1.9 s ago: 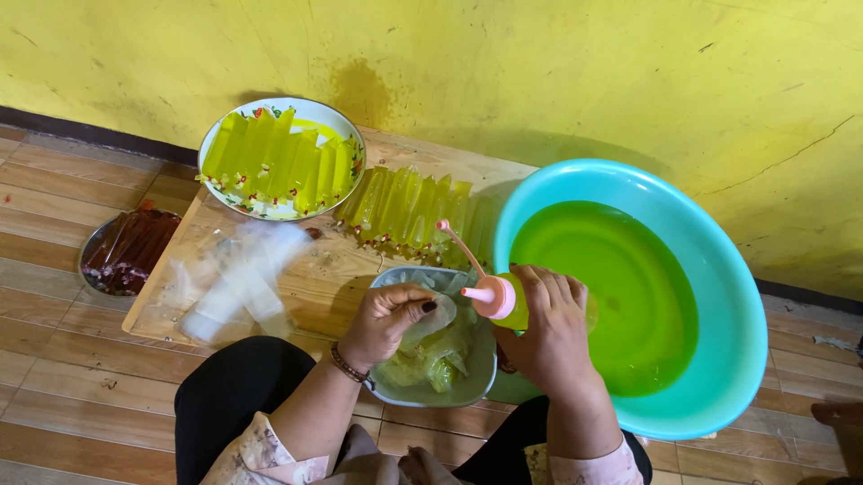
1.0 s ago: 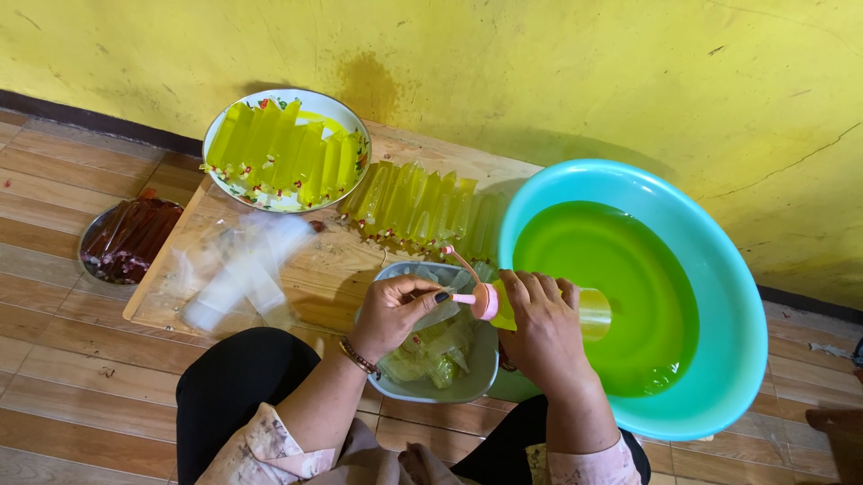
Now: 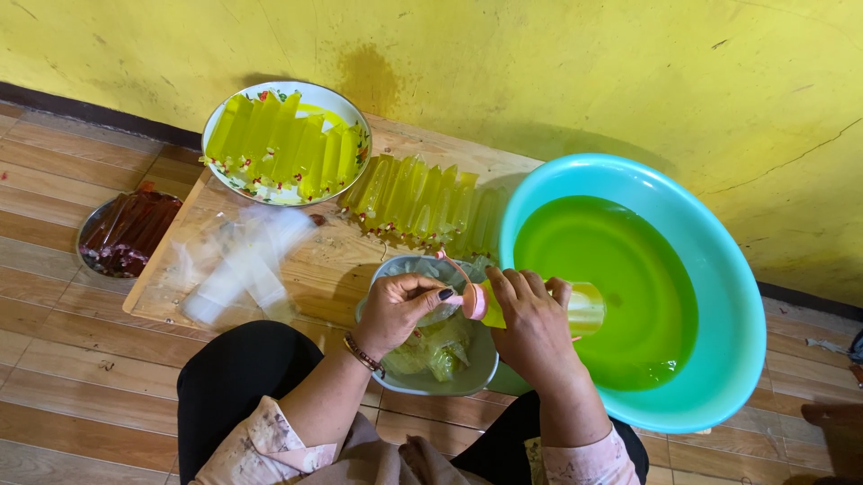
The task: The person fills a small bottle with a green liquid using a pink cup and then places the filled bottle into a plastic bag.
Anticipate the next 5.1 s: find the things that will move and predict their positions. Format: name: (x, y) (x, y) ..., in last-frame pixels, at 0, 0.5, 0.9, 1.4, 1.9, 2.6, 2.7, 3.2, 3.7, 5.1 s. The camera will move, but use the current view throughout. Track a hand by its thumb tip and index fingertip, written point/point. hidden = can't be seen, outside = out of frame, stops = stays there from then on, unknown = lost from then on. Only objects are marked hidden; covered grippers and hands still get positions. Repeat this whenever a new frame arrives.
squeeze bottle with pink nozzle cap: (534, 306) (526, 310) (521, 308) (521, 303) (519, 303) (499, 316) (480, 315) (442, 315) (437, 320) (532, 303)
narrow clear plastic sleeve bag: (437, 311) (436, 315) (435, 311) (432, 303) (431, 298) (422, 300) (426, 301) (421, 314) hidden (443, 308)
left hand: (442, 294)/(445, 290) (447, 299)/(446, 292) (445, 296)/(445, 290) (436, 286)/(438, 281) (426, 281)/(427, 273) (415, 288)/(432, 285) (419, 290)/(435, 285) (464, 317)/(449, 273) (465, 314)/(445, 288) (456, 306)/(449, 295)
right hand: (509, 325)/(487, 268) (500, 326)/(483, 269) (492, 331)/(483, 267) (506, 328)/(520, 270) (490, 322)/(527, 267) (460, 335)/(503, 289) (445, 340)/(480, 297) (422, 341)/(452, 292) (416, 340)/(451, 291) (517, 320)/(534, 271)

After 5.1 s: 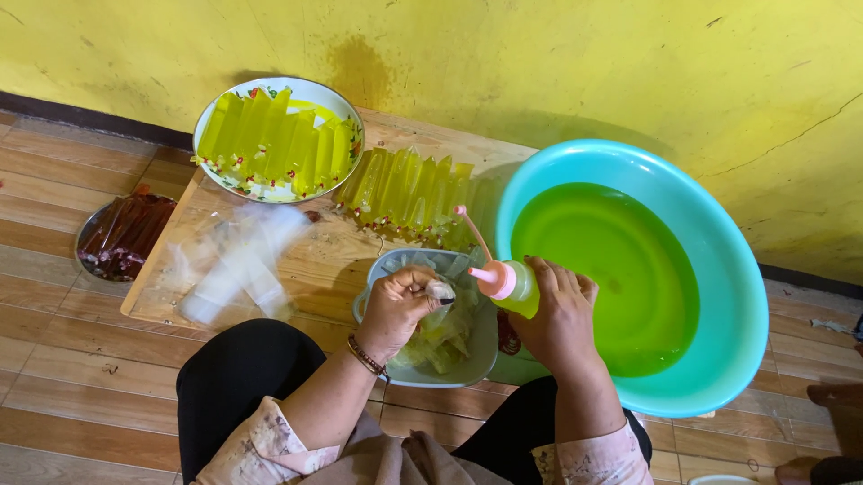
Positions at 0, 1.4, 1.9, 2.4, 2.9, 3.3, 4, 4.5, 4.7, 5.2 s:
squeeze bottle with pink nozzle cap: (526, 290) (542, 287) (548, 285) (551, 281) (558, 279) (556, 277) (544, 254) (524, 239) (530, 238) (530, 241)
narrow clear plastic sleeve bag: (437, 298) (447, 316) (447, 317) (449, 317) (450, 321) (450, 322) (444, 314) (436, 306) (437, 310) (440, 316)
left hand: (450, 295)/(442, 284) (452, 303)/(453, 299) (451, 301)/(452, 299) (450, 302)/(452, 298) (453, 305)/(453, 300) (454, 306)/(454, 302) (445, 297)/(448, 293) (441, 288)/(443, 287) (442, 292)/(443, 292) (442, 300)/(444, 298)
right hand: (512, 307)/(527, 258) (532, 304)/(515, 257) (549, 306)/(516, 257) (557, 305)/(518, 256) (561, 304)/(518, 258) (560, 300)/(515, 257) (546, 275)/(503, 241) (535, 261)/(481, 228) (540, 261)/(489, 230) (529, 258)/(487, 238)

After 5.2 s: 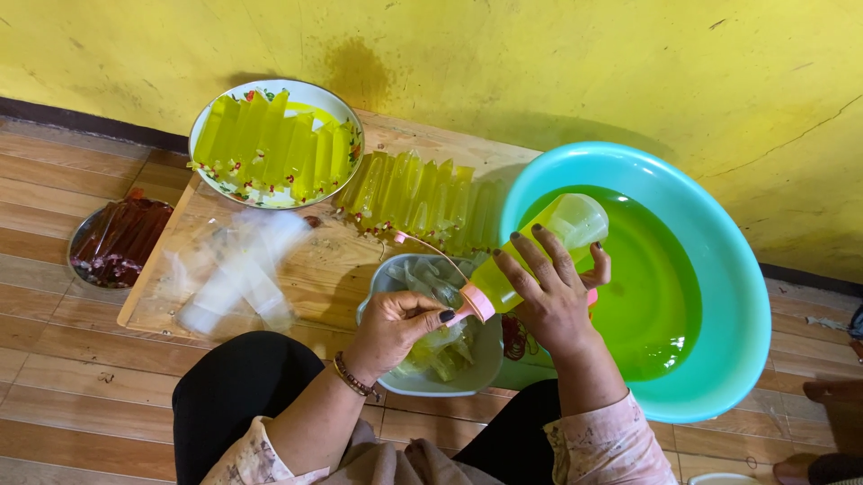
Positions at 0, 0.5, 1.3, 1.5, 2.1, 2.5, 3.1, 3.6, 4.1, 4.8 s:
right hand: (534, 272)/(493, 253) (514, 267)/(487, 252) (509, 269)/(488, 252) (509, 268)/(488, 251) (510, 268)/(488, 251) (514, 272)/(488, 251) (507, 275)/(489, 253) stops

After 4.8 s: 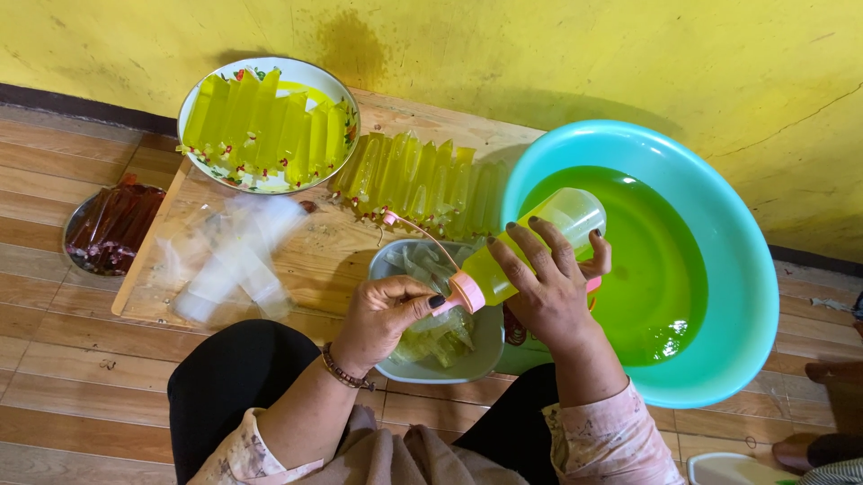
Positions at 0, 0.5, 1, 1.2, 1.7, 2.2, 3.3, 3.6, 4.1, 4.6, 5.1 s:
squeeze bottle with pink nozzle cap: (530, 248) (529, 248) (529, 247) (530, 248) (531, 246) (530, 246) (531, 245) (531, 246) (526, 246) (514, 257) (477, 285)
narrow clear plastic sleeve bag: (436, 321) (436, 320) (436, 321) (436, 320) (436, 319) (435, 319) (436, 319) (435, 319) (433, 319) (424, 316) (411, 303)
left hand: (437, 301)/(438, 303) (435, 300)/(436, 303) (436, 301)/(437, 302) (438, 300)/(439, 302) (439, 299)/(441, 300) (437, 298)/(439, 299) (437, 300)/(439, 301) (438, 300)/(439, 302) (436, 297)/(437, 300) (428, 291)/(431, 296) (409, 278)/(413, 277)
right hand: (504, 263)/(485, 243) (516, 263)/(486, 240) (508, 262)/(485, 241) (507, 262)/(481, 239) (507, 260)/(483, 237) (503, 261)/(482, 237) (528, 267)/(481, 237) (532, 261)/(485, 237) (519, 259)/(482, 238) (509, 265)/(478, 241) (463, 301)/(475, 256)

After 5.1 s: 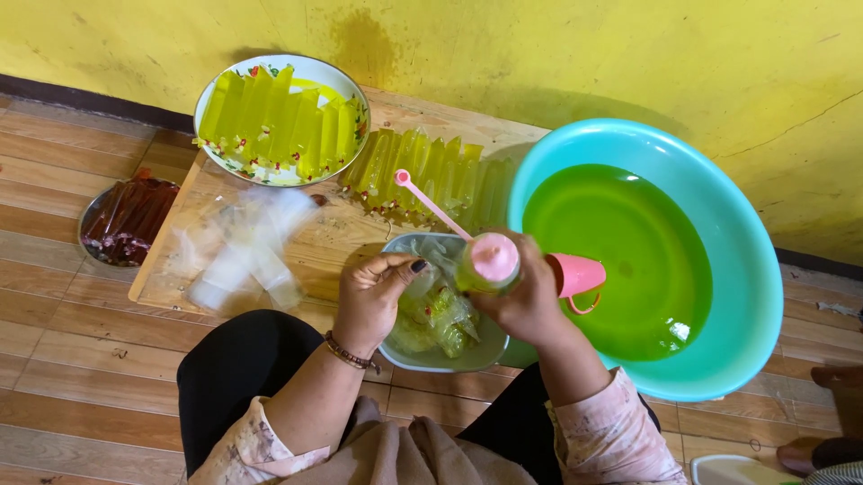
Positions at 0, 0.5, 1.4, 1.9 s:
squeeze bottle with pink nozzle cap: (485, 269) (467, 268) stops
narrow clear plastic sleeve bag: (421, 284) (411, 281) (444, 293) (445, 296)
left hand: (419, 261)/(423, 260) (412, 258)/(412, 256) (450, 302)/(450, 284) (441, 306)/(436, 305)
right hand: (471, 285)/(484, 240) (449, 298)/(460, 256) (463, 296)/(463, 295) (498, 286)/(499, 254)

